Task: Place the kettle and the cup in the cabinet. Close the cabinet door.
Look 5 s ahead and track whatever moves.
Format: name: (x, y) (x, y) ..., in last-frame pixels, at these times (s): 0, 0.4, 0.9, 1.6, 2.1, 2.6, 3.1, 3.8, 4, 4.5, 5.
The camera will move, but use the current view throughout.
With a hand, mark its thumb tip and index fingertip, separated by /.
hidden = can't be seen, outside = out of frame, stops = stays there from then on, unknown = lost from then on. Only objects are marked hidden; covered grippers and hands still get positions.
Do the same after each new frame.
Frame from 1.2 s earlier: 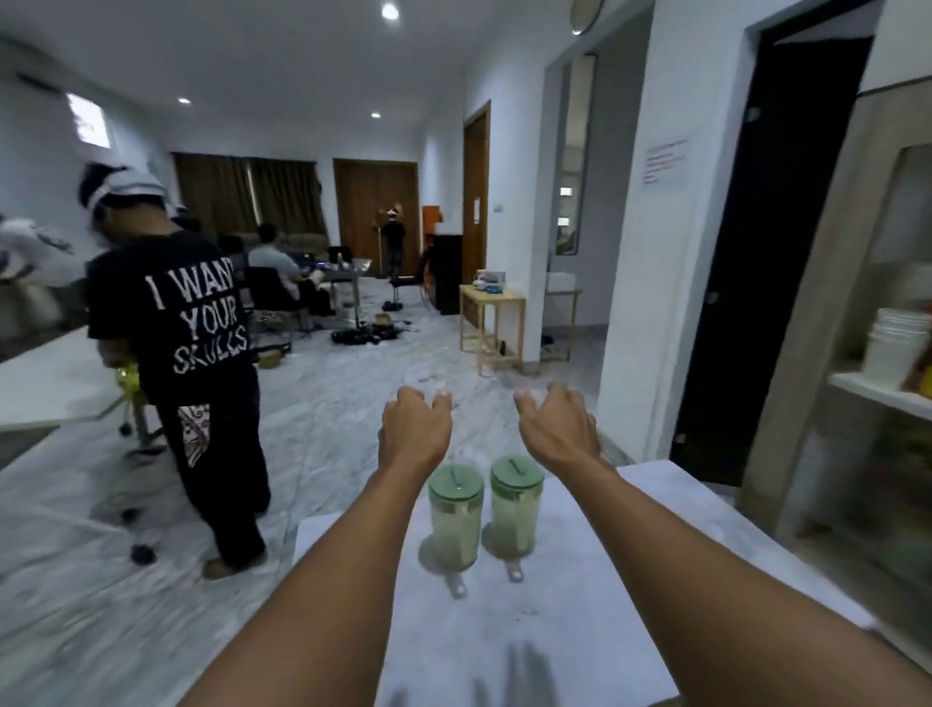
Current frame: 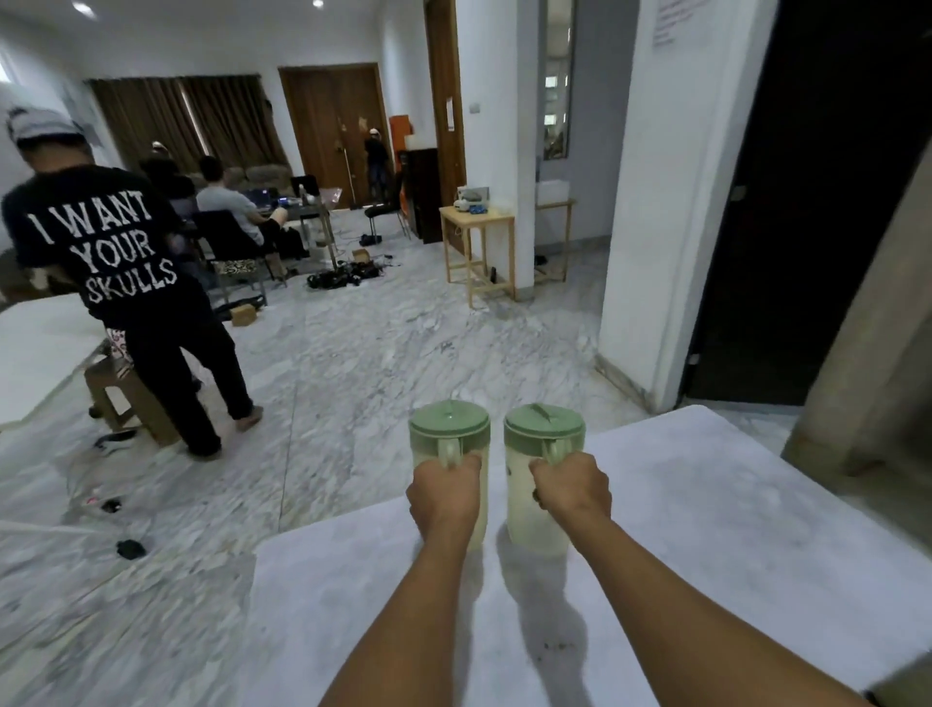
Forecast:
translucent pitcher with green lid: (450, 469) (652, 455) hidden hidden outside outside outside hidden hidden hidden hidden
translucent pitcher with green lid: (543, 475) (851, 512) hidden hidden hidden outside hidden hidden hidden hidden hidden
left hand: (473, 449)/(467, 476) (670, 349)/(678, 415) unknown
right hand: (534, 461)/(545, 478) (844, 438)/(832, 468) unknown

